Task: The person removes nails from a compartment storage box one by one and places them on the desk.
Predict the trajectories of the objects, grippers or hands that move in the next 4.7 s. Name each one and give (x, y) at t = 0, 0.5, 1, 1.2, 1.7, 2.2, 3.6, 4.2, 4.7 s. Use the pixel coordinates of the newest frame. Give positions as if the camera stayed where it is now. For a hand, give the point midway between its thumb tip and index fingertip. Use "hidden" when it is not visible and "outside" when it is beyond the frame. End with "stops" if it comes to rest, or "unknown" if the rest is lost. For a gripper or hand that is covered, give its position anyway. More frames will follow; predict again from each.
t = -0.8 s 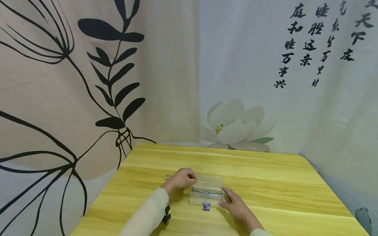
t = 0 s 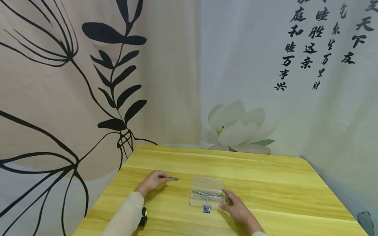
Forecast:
left hand: (165, 179) (163, 182) (162, 181) (163, 180) (165, 175) (183, 172) (197, 190) (197, 193) (197, 194)

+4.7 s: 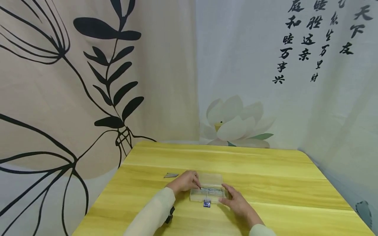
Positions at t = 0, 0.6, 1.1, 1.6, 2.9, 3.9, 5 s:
thin silver nail: hidden (205, 188) (196, 176) (176, 173) (172, 177) (169, 179) (169, 179)
left hand: (197, 189) (197, 186) (188, 175) (168, 173) (163, 178) (164, 174) (202, 180)

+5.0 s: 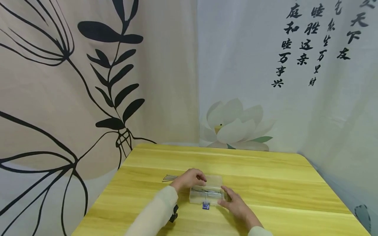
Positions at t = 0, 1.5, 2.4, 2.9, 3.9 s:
left hand: (202, 182) (207, 191) (206, 192) (204, 191) (202, 189)

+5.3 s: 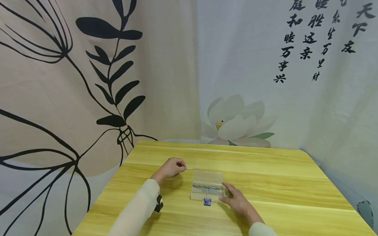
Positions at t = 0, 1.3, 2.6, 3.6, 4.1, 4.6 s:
thin silver nail: (191, 168) (168, 178) stops
left hand: (182, 169) (160, 176) (163, 172) (196, 170) (206, 179) (207, 185)

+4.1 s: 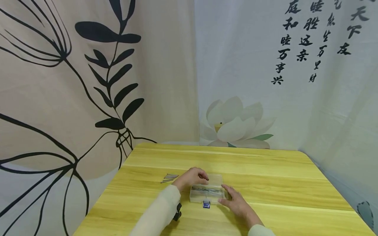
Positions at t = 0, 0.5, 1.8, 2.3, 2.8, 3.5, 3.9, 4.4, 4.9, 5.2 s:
thin silver nail: hidden hidden hidden hidden (212, 190) (208, 178) (199, 172) (191, 171) (182, 167) (175, 168)
left hand: (205, 181) (206, 187) (206, 191) (205, 191) (204, 190) (199, 178) (191, 173) (182, 170) (173, 167) (166, 168)

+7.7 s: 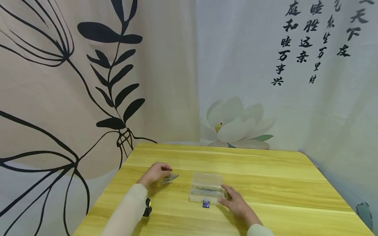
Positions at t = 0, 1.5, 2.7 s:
left hand: (169, 171) (203, 188) (202, 191)

